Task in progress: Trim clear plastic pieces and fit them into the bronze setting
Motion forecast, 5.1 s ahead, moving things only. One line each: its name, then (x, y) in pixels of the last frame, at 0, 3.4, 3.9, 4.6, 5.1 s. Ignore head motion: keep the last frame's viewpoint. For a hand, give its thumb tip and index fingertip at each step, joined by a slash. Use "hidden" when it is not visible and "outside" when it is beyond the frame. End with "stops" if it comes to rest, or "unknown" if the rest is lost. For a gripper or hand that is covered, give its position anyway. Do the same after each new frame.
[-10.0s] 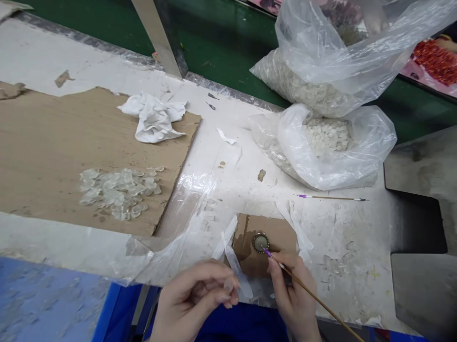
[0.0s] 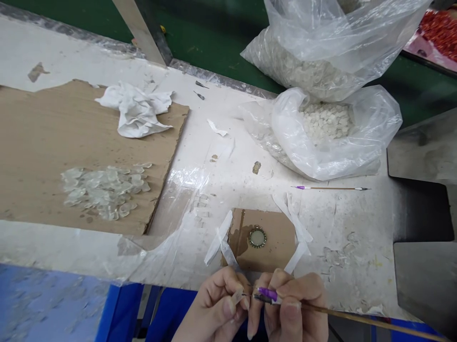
thin wooden brush with purple band: (339, 314) (312, 315) (296, 305) (305, 293) (288, 294)
small clear plastic piece: (237, 297) (270, 341) outside (227, 313) (225, 313)
left hand: (235, 297)/(236, 294) outside/(278, 327) outside/(276, 331) (228, 335)/(236, 293) (234, 328)/(230, 304)
right hand: (292, 299)/(276, 306) outside outside/(257, 341) (278, 260)/(272, 254) (274, 261)/(263, 272)

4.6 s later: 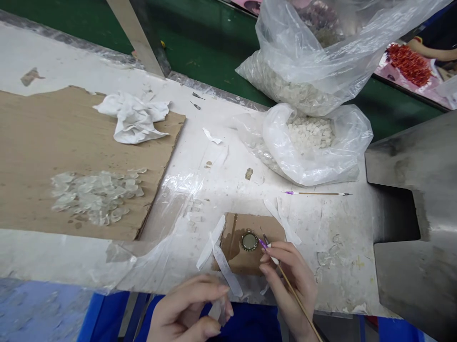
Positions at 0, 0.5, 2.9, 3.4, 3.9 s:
thin wooden brush with purple band: (291, 288) (275, 291) (302, 299) (275, 311) (275, 306)
small clear plastic piece: (218, 309) (216, 310) hidden (235, 334) (242, 324)
left hand: (218, 329)/(227, 290) (225, 326)/(221, 301) unknown
right hand: (267, 259)/(261, 254) (264, 262)/(253, 271) (295, 309)/(275, 293) outside/(241, 336) outside/(237, 339)

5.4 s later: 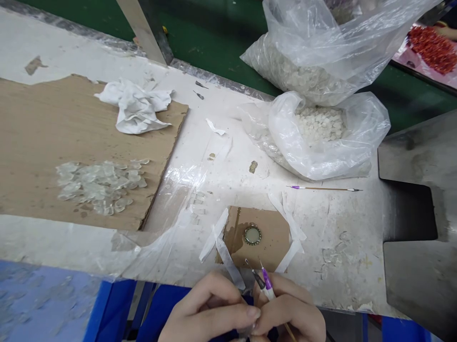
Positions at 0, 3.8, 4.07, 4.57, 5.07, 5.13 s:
small clear plastic piece: (246, 330) (256, 333) (255, 333) (252, 333) (245, 323) (244, 324)

